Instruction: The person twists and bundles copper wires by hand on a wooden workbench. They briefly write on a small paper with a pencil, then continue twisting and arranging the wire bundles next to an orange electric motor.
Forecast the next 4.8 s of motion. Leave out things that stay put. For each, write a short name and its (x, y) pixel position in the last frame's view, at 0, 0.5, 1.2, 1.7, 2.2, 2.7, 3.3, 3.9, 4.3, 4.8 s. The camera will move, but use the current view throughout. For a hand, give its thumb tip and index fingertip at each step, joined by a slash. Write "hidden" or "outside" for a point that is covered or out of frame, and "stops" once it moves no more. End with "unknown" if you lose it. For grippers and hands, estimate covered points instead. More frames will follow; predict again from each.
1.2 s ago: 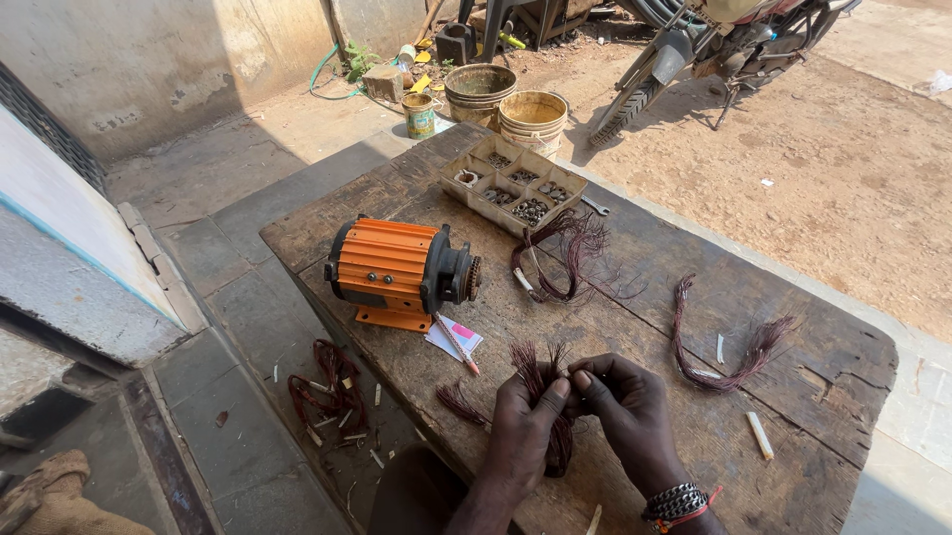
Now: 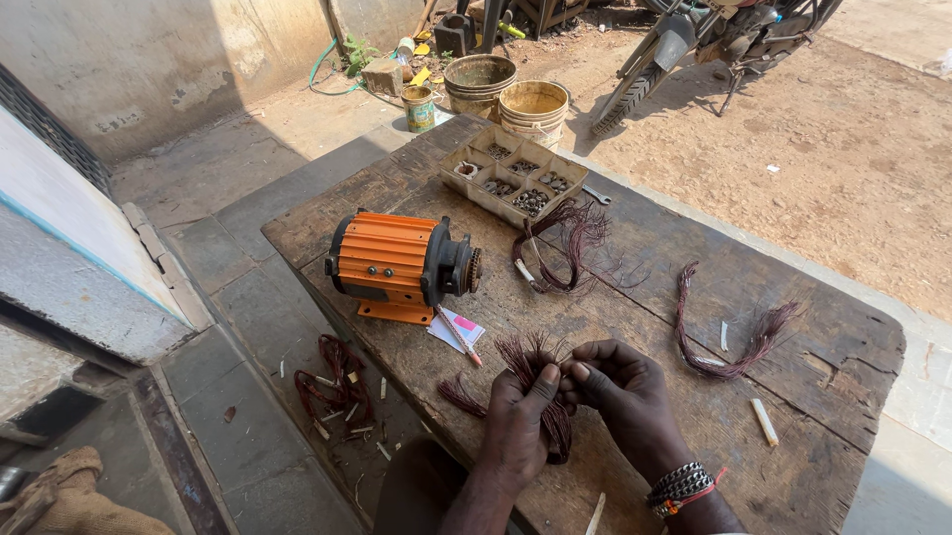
left hand: (554, 367)/(562, 374) (565, 375)/(563, 385) (574, 394)/(561, 356) (565, 407)/(561, 374) (563, 376)/(566, 379) (562, 372)/(567, 374) (561, 373)/(561, 373) (560, 367)/(561, 366) (565, 369)/(566, 369) (574, 378)/(572, 372)
right hand: (583, 367)/(578, 355) (591, 362)/(586, 358) (574, 394)/(576, 388) (632, 339)/(624, 345) (591, 369)/(574, 354) (588, 366)/(581, 365) (586, 369)/(581, 359) (608, 345)/(600, 370) (584, 357)/(578, 365) (595, 349)/(587, 370)

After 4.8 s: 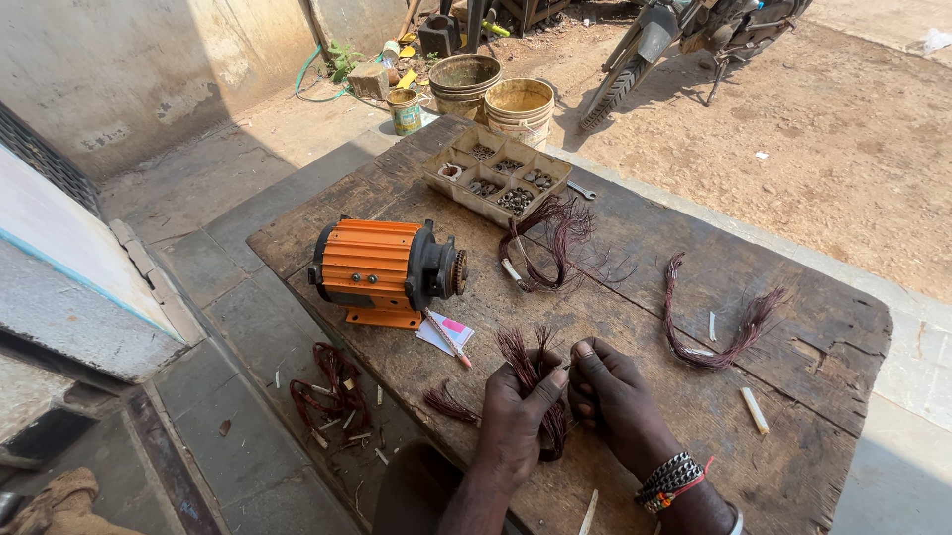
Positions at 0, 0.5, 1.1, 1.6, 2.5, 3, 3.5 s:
left hand: (560, 375)/(559, 369) (550, 366)/(553, 370) stops
right hand: (580, 344)/(573, 367) (562, 358)/(563, 376) (564, 366)/(557, 358) (567, 365)/(562, 359) (580, 361)/(563, 357) (588, 340)/(573, 351) (580, 347)/(572, 352)

